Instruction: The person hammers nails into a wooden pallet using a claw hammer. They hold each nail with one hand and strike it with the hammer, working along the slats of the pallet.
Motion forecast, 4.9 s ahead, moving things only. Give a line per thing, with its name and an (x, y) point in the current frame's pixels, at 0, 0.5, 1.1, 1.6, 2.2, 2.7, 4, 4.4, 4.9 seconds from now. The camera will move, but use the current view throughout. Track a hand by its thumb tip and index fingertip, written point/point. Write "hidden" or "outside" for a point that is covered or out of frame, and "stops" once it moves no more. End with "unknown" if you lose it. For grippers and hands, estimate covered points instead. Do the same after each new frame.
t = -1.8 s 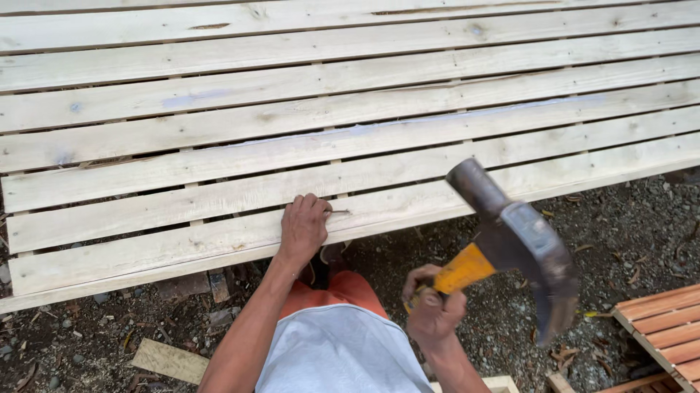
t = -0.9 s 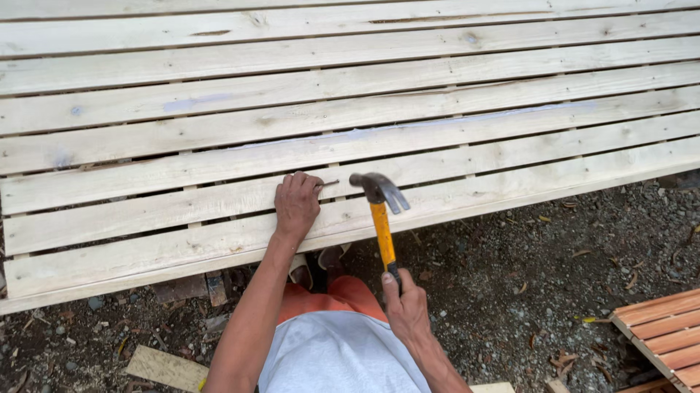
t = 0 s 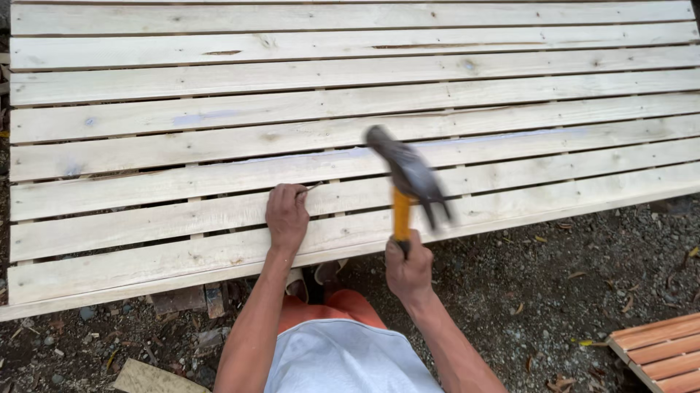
claw hammer with yellow and black handle: (402, 203) (369, 217) (407, 175) (401, 171) (371, 179) (377, 178) (401, 141) (366, 151) (368, 149)
long metal nail: (312, 188) (320, 172) (323, 170) (323, 173) (308, 166) (312, 159) (314, 164) (306, 129) (304, 122)
left hand: (305, 193)/(303, 193) (311, 178)/(311, 175) (313, 176)/(314, 173) (313, 180)/(314, 178) (301, 170)/(299, 167) (303, 168)/(304, 165) (301, 171)/(305, 169) (293, 133)/(293, 130) (294, 125)/(295, 124)
right hand: (385, 239)/(389, 239) (377, 259)/(383, 266) (397, 246)/(398, 251) (401, 231)/(401, 243) (387, 211)/(394, 219) (395, 213)/(398, 224) (397, 178)/(402, 178) (385, 182)/(392, 187) (385, 181)/(393, 187)

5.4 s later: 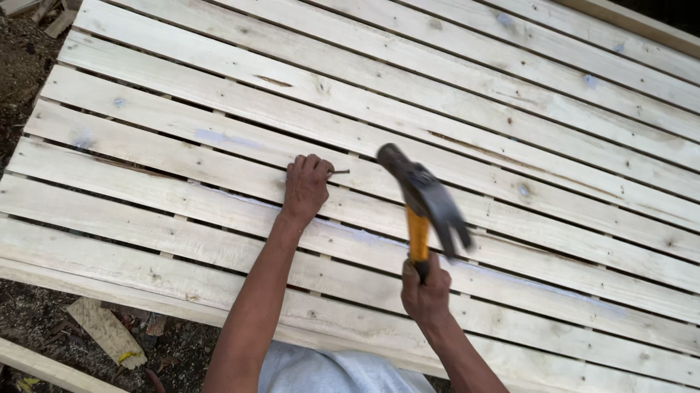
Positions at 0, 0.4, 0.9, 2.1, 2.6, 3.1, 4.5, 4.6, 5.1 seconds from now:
claw hammer with yellow and black handle: (419, 223) (444, 180) (388, 169) (382, 166) (391, 140) (397, 145) (483, 68) (505, 49) (411, 122)
long metal nail: (339, 172) (338, 170) (327, 131) (344, 131) (349, 130) (356, 96) (357, 97) (357, 95) (365, 74)
left hand: (324, 167)/(328, 165) (327, 170)/(328, 169) (316, 143)/(317, 141) (336, 132)/(337, 131) (338, 132)/(338, 130) (347, 94)/(347, 91) (346, 97)/(347, 96) (347, 95)/(346, 93) (353, 75)/(354, 72)
right hand: (402, 251)/(408, 251) (426, 248)/(428, 244) (395, 219)/(405, 222) (388, 207)/(396, 217) (393, 182)/(405, 194) (395, 181)/(399, 197) (445, 145)/(442, 154) (446, 127)/(443, 134) (405, 162)/(409, 177)

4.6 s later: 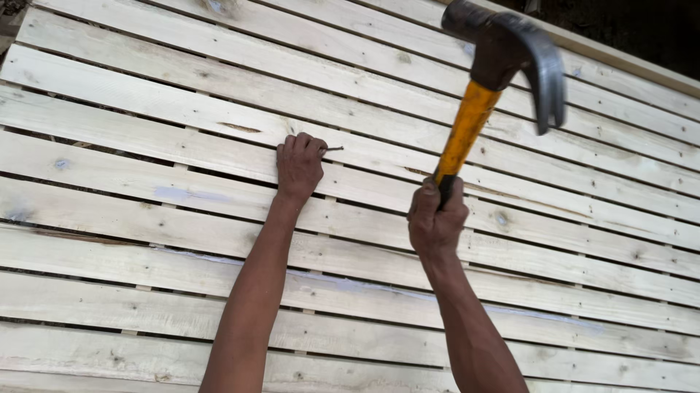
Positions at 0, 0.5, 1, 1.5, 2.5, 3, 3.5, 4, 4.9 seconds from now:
claw hammer with yellow and black handle: (474, 111) (389, 174) (389, 176) (419, 126) (397, 107) (400, 123) (447, 87) (430, 80) (402, 125)
long metal nail: (334, 148) (340, 130) (345, 109) (346, 108) (347, 103) (353, 79) (353, 82) (353, 84) (352, 64)
left hand: (323, 149)/(323, 148) (328, 132)/(329, 128) (336, 107)/(336, 104) (336, 108)/(337, 105) (336, 101)/(336, 97) (343, 83)/(343, 81) (343, 84)/(343, 81) (343, 86)/(343, 83) (344, 61)/(344, 58)
right hand: (425, 186)/(423, 190) (388, 214)/(393, 227) (389, 216)/(393, 229) (409, 187)/(408, 198) (396, 145)/(399, 161) (400, 165)/(402, 184) (424, 156)/(425, 164) (418, 146)/(424, 157) (398, 159)/(395, 177)

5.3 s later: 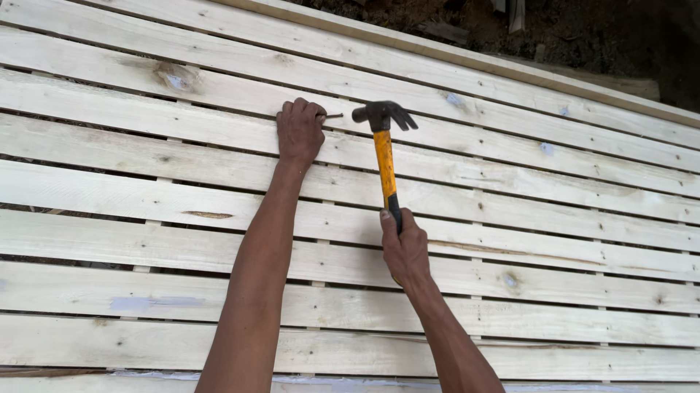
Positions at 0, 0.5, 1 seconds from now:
claw hammer with yellow and black handle: (385, 163) (378, 152) (380, 101)
right hand: (383, 213)/(385, 229) (381, 185)/(388, 200) (385, 141)/(393, 154)

